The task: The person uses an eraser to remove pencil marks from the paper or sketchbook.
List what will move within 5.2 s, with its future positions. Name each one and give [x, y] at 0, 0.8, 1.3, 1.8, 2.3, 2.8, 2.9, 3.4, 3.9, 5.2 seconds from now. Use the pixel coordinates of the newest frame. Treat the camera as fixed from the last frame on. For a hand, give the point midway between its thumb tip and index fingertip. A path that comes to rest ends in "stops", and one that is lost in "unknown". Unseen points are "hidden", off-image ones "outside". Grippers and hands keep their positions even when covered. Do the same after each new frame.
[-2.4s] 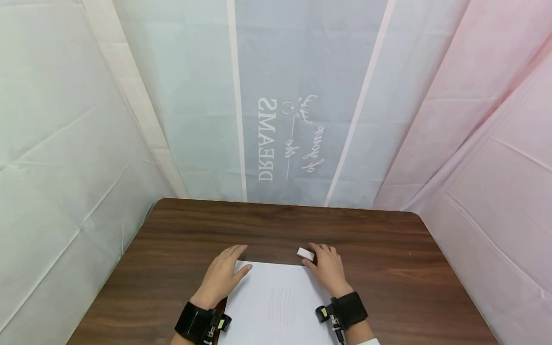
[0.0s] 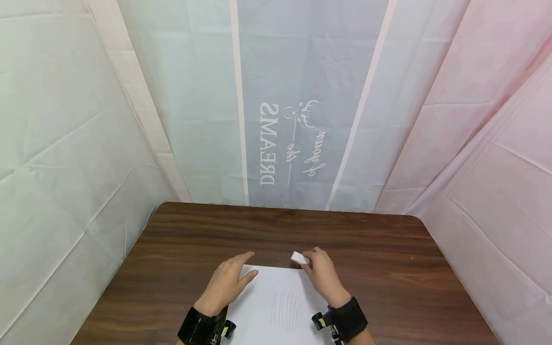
white eraser: [299, 259] [291, 262] [284, 267] [275, 276] [272, 279] [273, 280] [273, 280] [273, 278] [273, 277] [278, 271]
left hand: [259, 266] [262, 267] [264, 266] [271, 271] [275, 278] [276, 284] [276, 285] [275, 283] [276, 282] [266, 281]
right hand: [306, 265] [296, 269] [289, 275] [279, 285] [276, 286] [277, 287] [277, 288] [276, 285] [276, 283] [282, 279]

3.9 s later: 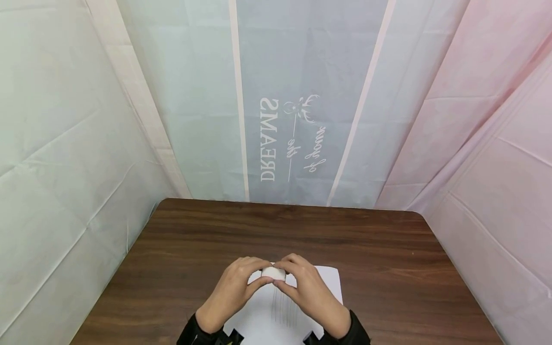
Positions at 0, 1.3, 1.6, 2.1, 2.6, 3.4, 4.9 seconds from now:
white eraser: [273, 273] [278, 267] [278, 267] [278, 269] [279, 268] [283, 264] [284, 263]
white paper with pencil lines: [285, 304] [285, 304] [285, 304] [285, 304] [285, 304] [284, 299] [284, 292]
left hand: [276, 278] [267, 277] [267, 281] [262, 288] [260, 294] [260, 291] [261, 286]
right hand: [276, 280] [282, 275] [282, 275] [281, 277] [282, 276] [286, 270] [286, 268]

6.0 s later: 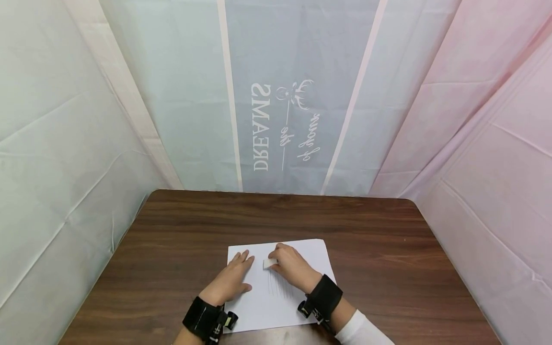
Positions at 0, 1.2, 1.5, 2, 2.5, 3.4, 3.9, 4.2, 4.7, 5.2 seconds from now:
white eraser: [271, 263] [270, 265] [270, 265] [272, 265] [274, 266] [278, 266] [281, 266] [282, 265] stops
right hand: [273, 267] [273, 269] [273, 268] [276, 268] [280, 268] [284, 267] [287, 267] [289, 268] stops

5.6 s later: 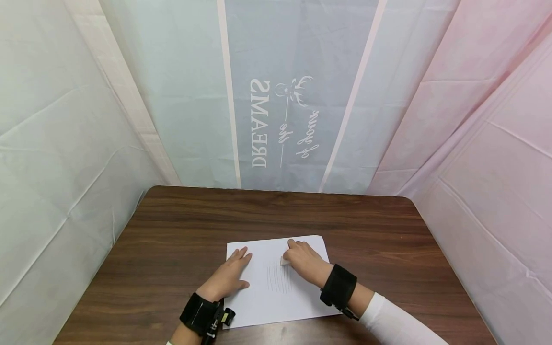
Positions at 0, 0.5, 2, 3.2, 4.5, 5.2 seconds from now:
white eraser: [285, 262] [287, 262] [293, 262] stops
right hand: [291, 264] [293, 263] [299, 263] [304, 263] stops

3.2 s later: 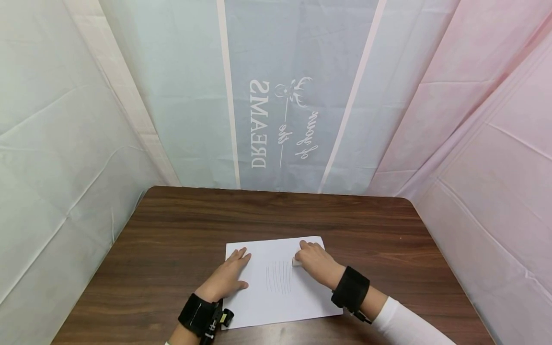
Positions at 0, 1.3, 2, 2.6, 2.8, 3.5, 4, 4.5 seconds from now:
white eraser: [297, 263] [299, 262] [296, 262] [285, 264] [280, 265] [267, 269] [263, 269] [263, 269]
right hand: [303, 264] [305, 264] [302, 266] [290, 268] [285, 269] [272, 273] [267, 273] [267, 274]

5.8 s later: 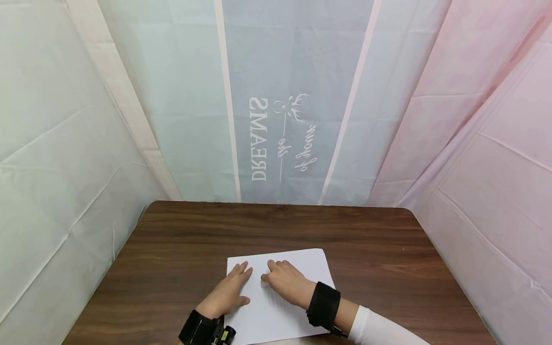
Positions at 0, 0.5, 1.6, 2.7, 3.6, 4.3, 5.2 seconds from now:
white eraser: [266, 283] [266, 283] [269, 283] [272, 282] [275, 283] stops
right hand: [270, 286] [271, 286] [274, 285] [278, 286] [281, 287] [283, 286] [285, 285]

